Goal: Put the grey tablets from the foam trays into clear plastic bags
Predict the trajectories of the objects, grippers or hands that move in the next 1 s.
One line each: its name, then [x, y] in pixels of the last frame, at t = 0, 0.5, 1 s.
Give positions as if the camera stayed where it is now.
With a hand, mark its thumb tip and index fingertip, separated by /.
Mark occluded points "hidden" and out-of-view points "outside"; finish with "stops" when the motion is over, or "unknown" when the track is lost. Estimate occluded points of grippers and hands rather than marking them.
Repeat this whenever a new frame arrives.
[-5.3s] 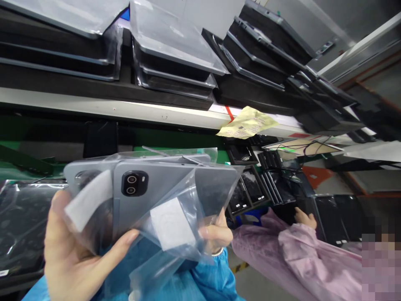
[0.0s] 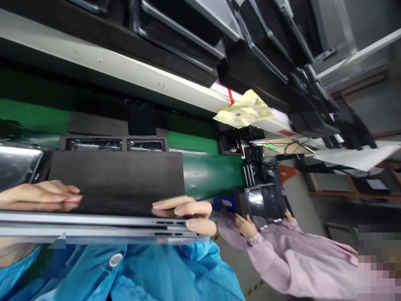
grey tablet in clear plastic sleeve: [107, 231] [78, 233] [79, 232]
grey tablet in clear plastic sleeve: [103, 219] [78, 220] [81, 219]
right hand: [153, 236]/[167, 226] [145, 241]/[168, 252] [160, 232]/[153, 241]

